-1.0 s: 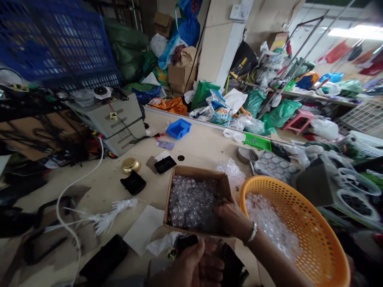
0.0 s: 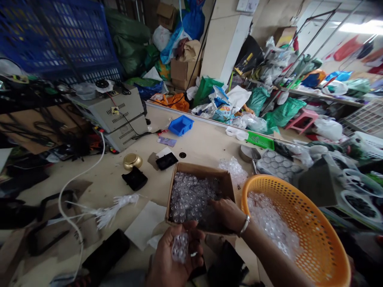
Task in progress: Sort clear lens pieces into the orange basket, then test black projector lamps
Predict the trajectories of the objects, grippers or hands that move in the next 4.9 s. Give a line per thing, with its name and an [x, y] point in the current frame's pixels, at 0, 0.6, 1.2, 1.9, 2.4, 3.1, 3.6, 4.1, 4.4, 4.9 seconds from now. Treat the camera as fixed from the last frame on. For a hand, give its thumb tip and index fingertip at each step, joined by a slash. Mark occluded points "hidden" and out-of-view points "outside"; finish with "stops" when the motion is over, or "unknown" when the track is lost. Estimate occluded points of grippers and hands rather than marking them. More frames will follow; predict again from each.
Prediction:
bunch of clear lens pieces: [181, 247] [183, 240] [194, 241] [181, 257] [203, 260] hidden hidden hidden hidden hidden
left hand: [184, 227]/[194, 225] [185, 221]/[194, 215] [190, 216]/[201, 217] [182, 229]/[188, 232] [205, 230]/[209, 233] [276, 245]/[268, 239] [198, 258]/[200, 252] [191, 241]/[192, 238] [188, 236]/[188, 233] [182, 210]/[190, 212]
right hand: [218, 212]/[211, 208] [225, 207]/[217, 198] [205, 242]/[203, 236] [211, 199]/[207, 201] [222, 203]/[218, 205] [283, 224]/[277, 218] [212, 216]/[207, 213] unknown

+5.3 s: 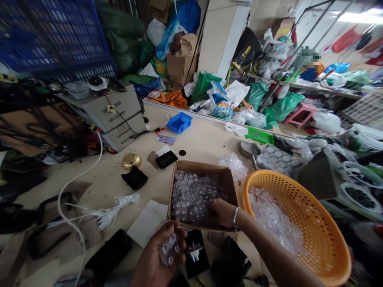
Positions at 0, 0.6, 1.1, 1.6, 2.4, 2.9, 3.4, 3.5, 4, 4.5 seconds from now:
bunch of clear lens pieces: [170, 249] [178, 246] [186, 236] [182, 242] [288, 252] hidden hidden hidden hidden hidden
bunch of clear lens pieces: hidden hidden hidden hidden hidden hidden hidden hidden [183, 220] [175, 228]
left hand: [176, 228]/[175, 224] [182, 224]/[186, 220] [182, 218]/[188, 216] [178, 225]/[183, 223] [285, 234]/[285, 233] [259, 245]/[259, 244] [182, 235]/[185, 232] [178, 227]/[183, 225] [176, 200]/[183, 200] [174, 206]/[180, 205]
right hand: [214, 216]/[210, 218] [218, 206]/[215, 207] [197, 212]/[193, 207] [202, 198]/[201, 195] [287, 225]/[286, 227] [243, 200]/[239, 194] [197, 194]/[193, 191] [202, 192]/[197, 189] [196, 211]/[191, 201] [193, 181]/[190, 181]

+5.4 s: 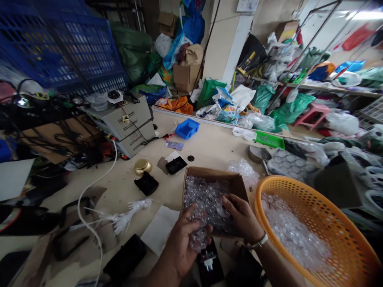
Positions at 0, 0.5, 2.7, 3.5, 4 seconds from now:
bunch of clear lens pieces: [198, 234] [203, 240] hidden hidden hidden
bunch of clear lens pieces: hidden hidden hidden [208, 214] [190, 236]
left hand: [201, 222]/[195, 205] [200, 214]/[202, 213] [267, 244]/[263, 238] [198, 201]/[205, 202] [189, 224]/[194, 220]
right hand: [222, 199]/[220, 204] [230, 203]/[226, 208] [253, 198]/[248, 194] [214, 201]/[207, 195] [214, 201]/[208, 198]

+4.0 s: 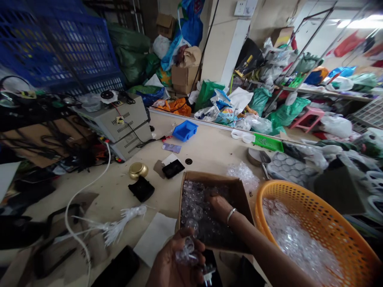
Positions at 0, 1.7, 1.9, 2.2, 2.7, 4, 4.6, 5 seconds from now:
bunch of clear lens pieces: hidden hidden hidden [200, 189] [188, 248] [250, 253] hidden hidden
left hand: [187, 237]/[192, 232] [208, 236]/[207, 235] [199, 228]/[199, 228] [189, 213]/[189, 209] [190, 233]/[187, 228] [254, 236]/[249, 234] [260, 282]/[259, 275] [195, 265]/[198, 261]
right hand: [213, 208]/[207, 204] [192, 194]/[189, 185] unknown

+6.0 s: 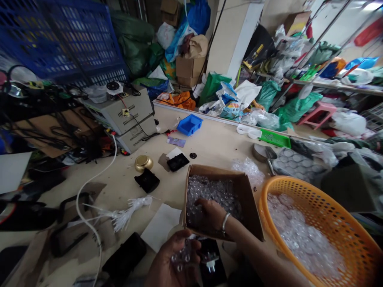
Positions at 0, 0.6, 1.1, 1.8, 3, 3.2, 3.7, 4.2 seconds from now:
bunch of clear lens pieces: [181, 254] [193, 248] [185, 256] [223, 264] hidden hidden hidden hidden
bunch of clear lens pieces: hidden hidden hidden hidden hidden hidden [198, 236] [196, 257]
left hand: [186, 239]/[188, 233] [195, 232]/[198, 221] [185, 234]/[187, 235] [224, 236]/[227, 237] unknown
right hand: [202, 223]/[195, 205] [213, 232]/[216, 223] [216, 223]/[205, 214] [248, 203]/[251, 205] [195, 199]/[189, 197] [197, 202]/[194, 205] [211, 230]/[206, 223] [200, 209]/[196, 206]

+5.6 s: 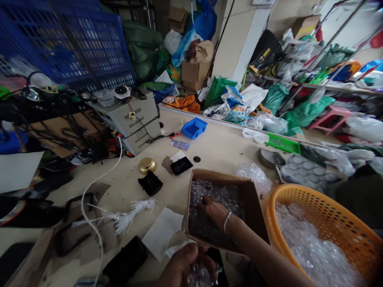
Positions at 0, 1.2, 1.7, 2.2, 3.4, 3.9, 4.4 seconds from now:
bunch of clear lens pieces: hidden hidden hidden hidden [195, 262] [194, 259] [189, 254]
right hand: [209, 212]/[200, 210] [333, 255]/[329, 256] [228, 199]/[224, 191] [205, 193]/[201, 192] [207, 202]/[203, 200] [213, 199]/[207, 200] [196, 209]/[196, 198]

